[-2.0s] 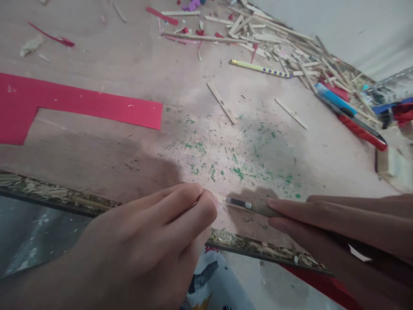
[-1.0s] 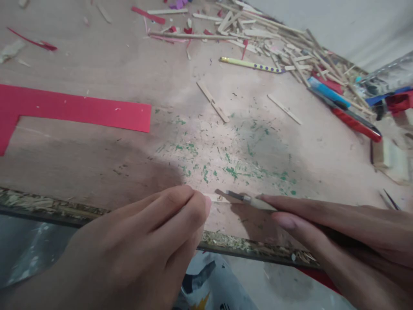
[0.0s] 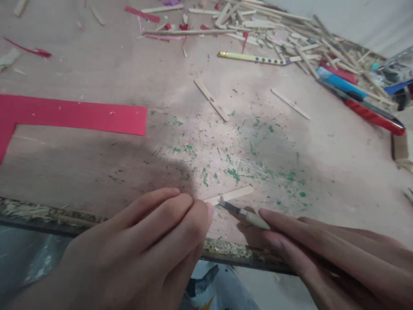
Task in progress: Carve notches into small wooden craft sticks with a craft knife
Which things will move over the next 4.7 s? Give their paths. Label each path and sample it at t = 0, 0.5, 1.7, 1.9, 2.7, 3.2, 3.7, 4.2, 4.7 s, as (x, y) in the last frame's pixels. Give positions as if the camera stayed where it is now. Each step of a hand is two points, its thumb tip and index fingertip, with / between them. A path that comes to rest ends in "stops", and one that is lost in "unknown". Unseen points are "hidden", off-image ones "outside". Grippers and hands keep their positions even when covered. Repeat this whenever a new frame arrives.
craft knife with pale handle: (256, 220) (254, 215) (251, 210) (252, 214) (241, 211) (248, 212) (246, 210) (252, 210) (242, 210)
small wooden craft stick: (221, 199) (220, 189) (214, 185) stops
left hand: (198, 241)/(207, 221) (197, 250)/(216, 218) (193, 245)/(218, 220) (192, 246)/(214, 224) (189, 248)/(216, 225) (191, 244)/(216, 222) (192, 246)/(214, 223) (193, 244)/(213, 223) (191, 245)/(217, 222)
right hand: (278, 229)/(253, 212) (275, 227)/(256, 211) (267, 223)/(252, 206) (269, 226)/(256, 208) (260, 225)/(242, 208) (266, 224)/(248, 210) (265, 221)/(246, 208) (271, 225)/(258, 210) (256, 222)/(241, 204)

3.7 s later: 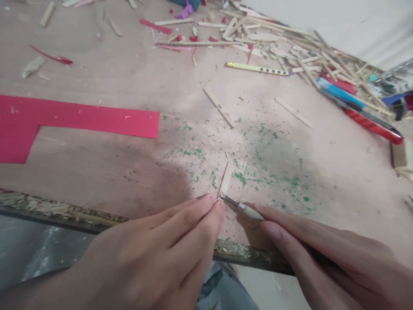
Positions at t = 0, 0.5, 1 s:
right hand: (271, 224)/(253, 210) (276, 228)/(266, 213) (262, 225)/(249, 207)

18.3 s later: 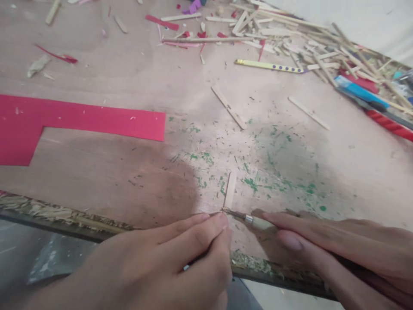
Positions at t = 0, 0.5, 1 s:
left hand: (222, 277)/(233, 249) (218, 272)/(222, 254) (215, 277)/(230, 256)

